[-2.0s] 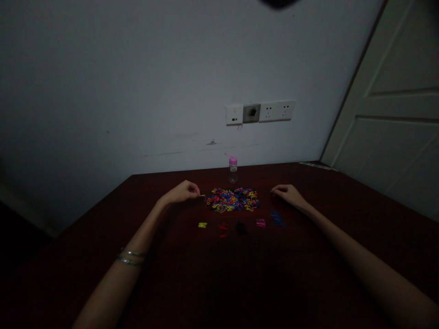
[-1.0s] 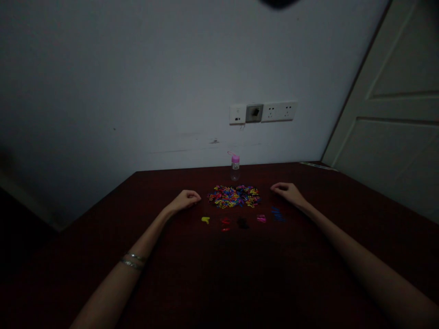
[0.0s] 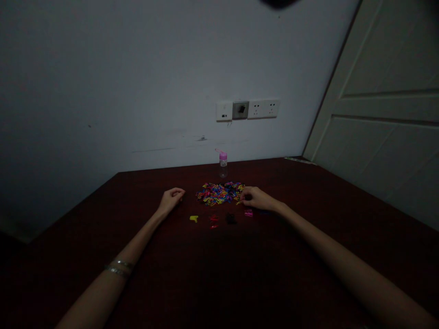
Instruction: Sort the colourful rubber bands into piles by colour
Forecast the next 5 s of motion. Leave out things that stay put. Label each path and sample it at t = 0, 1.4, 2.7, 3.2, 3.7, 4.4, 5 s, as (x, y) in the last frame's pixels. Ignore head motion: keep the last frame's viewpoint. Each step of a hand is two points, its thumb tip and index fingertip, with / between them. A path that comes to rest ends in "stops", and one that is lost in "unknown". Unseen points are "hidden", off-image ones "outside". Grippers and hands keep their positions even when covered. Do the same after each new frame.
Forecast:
yellow rubber band: (240, 201) (238, 189) (195, 212) hidden hidden hidden hidden
left hand: (185, 193)/(184, 193) (235, 189)/(237, 189) (195, 210)/(196, 211) (217, 191)/(218, 193) (223, 190)/(223, 192) (230, 201)/(232, 200) (229, 199)/(232, 200)
right hand: (244, 202)/(242, 203) (242, 190)/(242, 190) (241, 199)/(241, 200) (241, 199)/(240, 201) (242, 199)/(241, 200) (240, 199)/(240, 199) (240, 198)/(237, 197)

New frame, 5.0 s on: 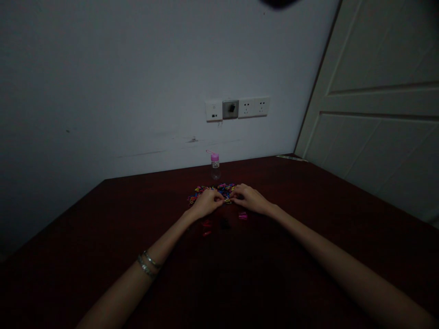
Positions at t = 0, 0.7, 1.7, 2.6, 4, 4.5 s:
yellow rubber band: (227, 201) (195, 210) hidden hidden hidden hidden
yellow rubber band: hidden hidden (227, 200) (227, 190) (233, 183) (220, 185)
left hand: (223, 201)/(226, 202) (190, 210)/(193, 212) (186, 197)/(187, 199) (182, 178)/(186, 183) (232, 184)/(234, 184) (216, 188)/(219, 188)
right hand: (234, 200)/(231, 199) (235, 199)/(232, 199) (229, 203)/(227, 203) (230, 190)/(230, 190) (234, 181)/(233, 179) (246, 177)/(244, 174)

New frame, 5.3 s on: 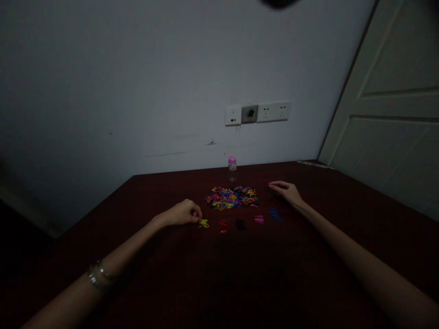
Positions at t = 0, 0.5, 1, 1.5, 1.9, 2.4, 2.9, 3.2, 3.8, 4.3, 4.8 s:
pink rubber band: hidden hidden hidden hidden hidden (215, 189) (218, 189) (240, 197) (249, 204) (257, 216) hidden
left hand: (199, 220)/(202, 221) (206, 205)/(205, 206) (206, 204)/(206, 204) (208, 197)/(207, 198) (214, 189)/(212, 190) (215, 191)/(215, 191) (217, 191)/(217, 192) (237, 198)/(237, 198) (239, 198)/(238, 199) (201, 184)/(201, 184) (200, 186)/(199, 185)
right hand: (270, 186)/(270, 185) (270, 187)/(269, 186) (270, 188)/(269, 187) (269, 188)/(268, 187) (269, 187)/(268, 187) (269, 188)/(268, 187) (270, 187)/(268, 186) (257, 194)/(254, 191) (253, 206)/(253, 207) (260, 215)/(258, 214) (259, 207)/(259, 207)

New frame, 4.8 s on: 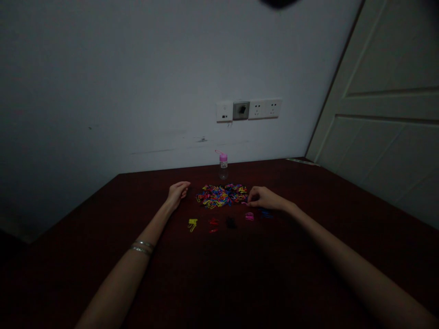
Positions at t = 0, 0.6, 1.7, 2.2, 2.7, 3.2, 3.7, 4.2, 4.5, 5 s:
pink rubber band: (246, 203) (245, 196) (251, 216) hidden hidden hidden hidden hidden hidden hidden
yellow rubber band: hidden hidden hidden hidden hidden hidden hidden hidden (199, 190) (206, 177)
left hand: (190, 184)/(190, 184) (190, 184)/(190, 184) (189, 184)/(189, 184) (192, 186)/(192, 187) (198, 198)/(198, 197) (200, 198)/(199, 197) (200, 197)/(199, 197) (198, 196)/(199, 197) (196, 193)/(197, 193) (203, 183)/(203, 185)
right hand: (249, 204)/(249, 204) (248, 195)/(249, 197) (251, 216)/(253, 215) (259, 203)/(257, 204) (260, 203)/(258, 203) (260, 204)/(258, 205) stops

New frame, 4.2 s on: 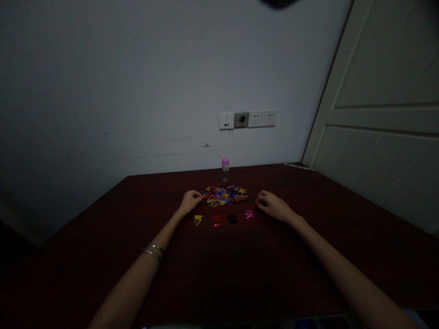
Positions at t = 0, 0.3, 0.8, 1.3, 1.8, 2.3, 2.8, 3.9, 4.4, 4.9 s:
yellow rubber band: hidden (202, 191) (210, 179) (204, 208) (206, 215) stops
black rubber band: hidden hidden hidden hidden hidden hidden (246, 196) (241, 189) (233, 216) hidden
left hand: (202, 197)/(202, 198) (200, 193)/(201, 194) (208, 183)/(208, 185) (201, 206)/(203, 208) (197, 205)/(200, 204) (190, 189)/(190, 190) (189, 184)/(192, 188) (190, 187)/(194, 190) (192, 187)/(195, 191) (197, 189)/(198, 192)
right hand: (259, 205)/(258, 206) (259, 205)/(257, 206) (259, 206)/(257, 207) (258, 206)/(256, 208) (257, 205)/(255, 207) (252, 200)/(249, 200) (248, 200)/(247, 201) (244, 191)/(243, 192) (236, 215)/(234, 215) (247, 198)/(245, 199)

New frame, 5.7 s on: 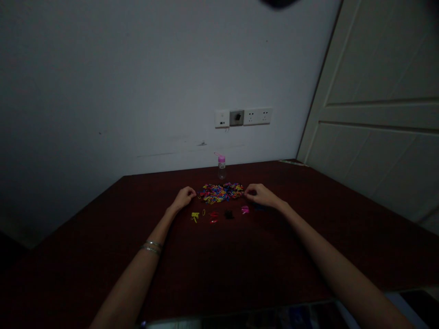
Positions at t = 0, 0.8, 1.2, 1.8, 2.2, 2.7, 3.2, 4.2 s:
pink rubber band: hidden (206, 184) (223, 185) (242, 213) (245, 218) stops
red rubber band: hidden hidden hidden hidden hidden hidden (244, 191) (217, 214)
left hand: (195, 195)/(196, 196) (204, 182)/(205, 184) (222, 183)/(222, 186) (240, 211)/(241, 212) (228, 196)/(228, 195) (188, 183)/(189, 187) (189, 184)/(190, 188) (193, 188)/(194, 190)
right hand: (247, 195)/(245, 196) (248, 195)/(245, 195) (248, 193)/(245, 195) (248, 193)/(245, 192) (246, 196)/(245, 195) (247, 197)/(246, 197) (246, 191)/(246, 192) (222, 215)/(219, 213)

